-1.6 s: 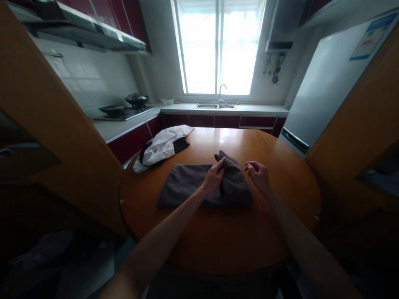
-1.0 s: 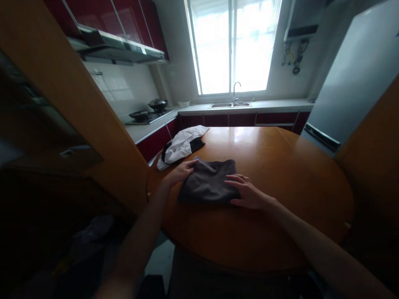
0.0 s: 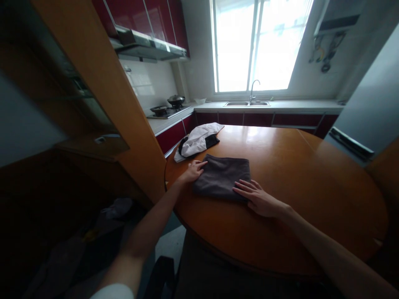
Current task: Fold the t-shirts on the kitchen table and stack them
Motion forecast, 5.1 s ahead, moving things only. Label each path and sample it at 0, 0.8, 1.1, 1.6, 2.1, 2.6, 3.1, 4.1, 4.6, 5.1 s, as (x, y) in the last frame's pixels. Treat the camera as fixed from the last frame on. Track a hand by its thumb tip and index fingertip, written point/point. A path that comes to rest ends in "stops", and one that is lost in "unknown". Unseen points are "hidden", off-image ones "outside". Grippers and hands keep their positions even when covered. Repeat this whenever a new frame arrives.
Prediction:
dark gray t-shirt: (223, 178) (223, 178) (223, 178) (223, 178) (223, 178) (223, 178) (221, 178) (240, 173) (307, 165) (322, 160)
left hand: (203, 169)/(207, 161) (216, 167)/(216, 160) (216, 168)/(215, 160) (216, 168)/(215, 160) (216, 168)/(215, 160) (216, 167)/(215, 160) (210, 160)/(211, 155) (222, 168)/(217, 166) (287, 157)/(282, 156) (303, 153)/(299, 153)
right hand: (252, 202)/(233, 189) (235, 164)/(235, 154) (236, 162)/(241, 157) (244, 198)/(234, 185) (251, 199)/(235, 182) (238, 166)/(240, 157) (232, 172)/(234, 163) (264, 171)/(266, 172) (333, 163)/(338, 165) (356, 156)/(357, 156)

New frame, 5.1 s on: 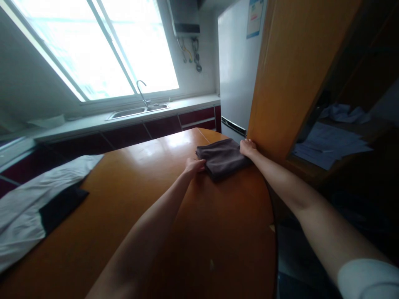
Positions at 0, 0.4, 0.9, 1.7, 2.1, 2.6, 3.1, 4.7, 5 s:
white t-shirt: (31, 205) (31, 205) (31, 205) (31, 205) (27, 218) (37, 206) (91, 200) (133, 189) (137, 193)
left hand: (207, 160)/(204, 162) (205, 158)/(202, 163) (150, 205)/(154, 202) (120, 252)/(125, 239) outside outside (88, 252)/(99, 236) (64, 254)/(73, 242) (76, 250)/(76, 231)
right hand: (239, 145)/(240, 144) (207, 163)/(210, 156) (189, 179)/(191, 165) (153, 227)/(157, 212) (156, 226)/(159, 211) (157, 227)/(159, 212) (155, 223)/(155, 209) (178, 213)/(174, 212) unknown

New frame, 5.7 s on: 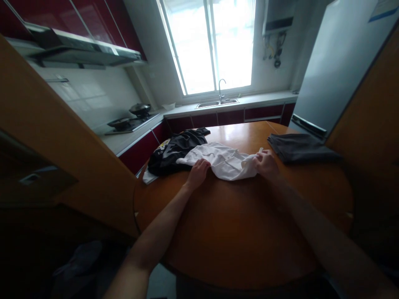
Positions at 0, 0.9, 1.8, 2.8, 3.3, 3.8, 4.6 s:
white t-shirt: (224, 160) (216, 174) (222, 180) (225, 186) (215, 180) (214, 162) (214, 158)
left hand: (209, 166)/(211, 168) (192, 159)/(194, 158) (164, 145)/(161, 145) (212, 177)/(209, 179) (192, 149)/(193, 152) (193, 135)/(192, 133) (201, 185)/(211, 184)
right hand: (254, 157)/(255, 155) (230, 181)/(230, 178) (246, 180)/(246, 182) (257, 164)/(258, 161) (275, 134)/(274, 138) (262, 125)/(262, 123) (221, 198)/(225, 203)

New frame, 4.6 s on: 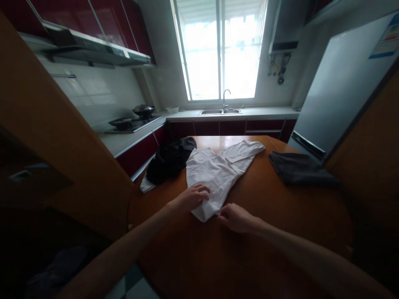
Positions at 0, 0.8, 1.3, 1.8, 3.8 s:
white t-shirt: (216, 173) (222, 168) (229, 185) (235, 203) (234, 199)
left hand: (201, 200)/(211, 200) (192, 152)/(197, 151) (206, 175)/(208, 174) (196, 196)/(198, 186) (206, 140)/(205, 135)
right hand: (220, 218)/(224, 222) (252, 205)/(249, 208) unknown

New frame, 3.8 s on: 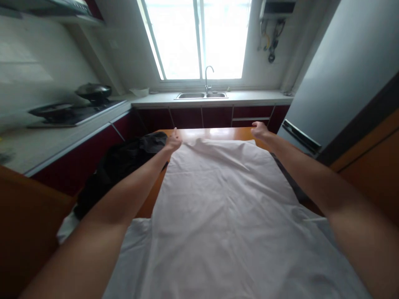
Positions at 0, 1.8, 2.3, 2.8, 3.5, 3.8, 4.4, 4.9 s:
dark gray t-shirt: (293, 182) (295, 172) (308, 172) stops
white t-shirt: (221, 216) (215, 211) (215, 211) (215, 211) (215, 211) (215, 211) (213, 233) (218, 237)
left hand: (181, 139)/(179, 131) (172, 203)/(175, 194) (163, 246)/(175, 234) outside/(185, 285) (121, 274)/(127, 245) (118, 273)/(125, 246) (126, 265)/(131, 241) (130, 281)/(140, 251)
right hand: (252, 131)/(252, 125) (313, 153)/(312, 151) (305, 165)/(296, 158) (305, 280)/(291, 247) (335, 242)/(332, 222) (353, 243)/(360, 231) (396, 229)/(382, 217) (360, 296)/(333, 269)

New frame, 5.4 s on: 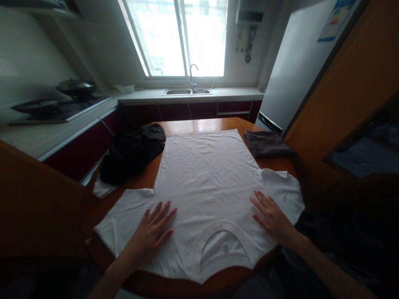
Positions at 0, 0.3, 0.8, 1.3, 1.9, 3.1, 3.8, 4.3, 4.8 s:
left hand: (171, 228)/(177, 208) (174, 233)/(179, 212) (179, 184)/(179, 172) (188, 147)/(185, 142) (178, 140)/(173, 137) (203, 242)/(211, 210) (202, 248)/(205, 227) (175, 245)/(180, 230) (116, 237)/(118, 226)
right hand: (253, 213)/(248, 197) (244, 220)/(238, 201) (233, 170)/(234, 162) (217, 143)/(220, 139) (225, 134)/(231, 131) (223, 225)/(213, 206) (226, 225)/(221, 205) (226, 214)/(221, 201) (219, 210)/(215, 197)

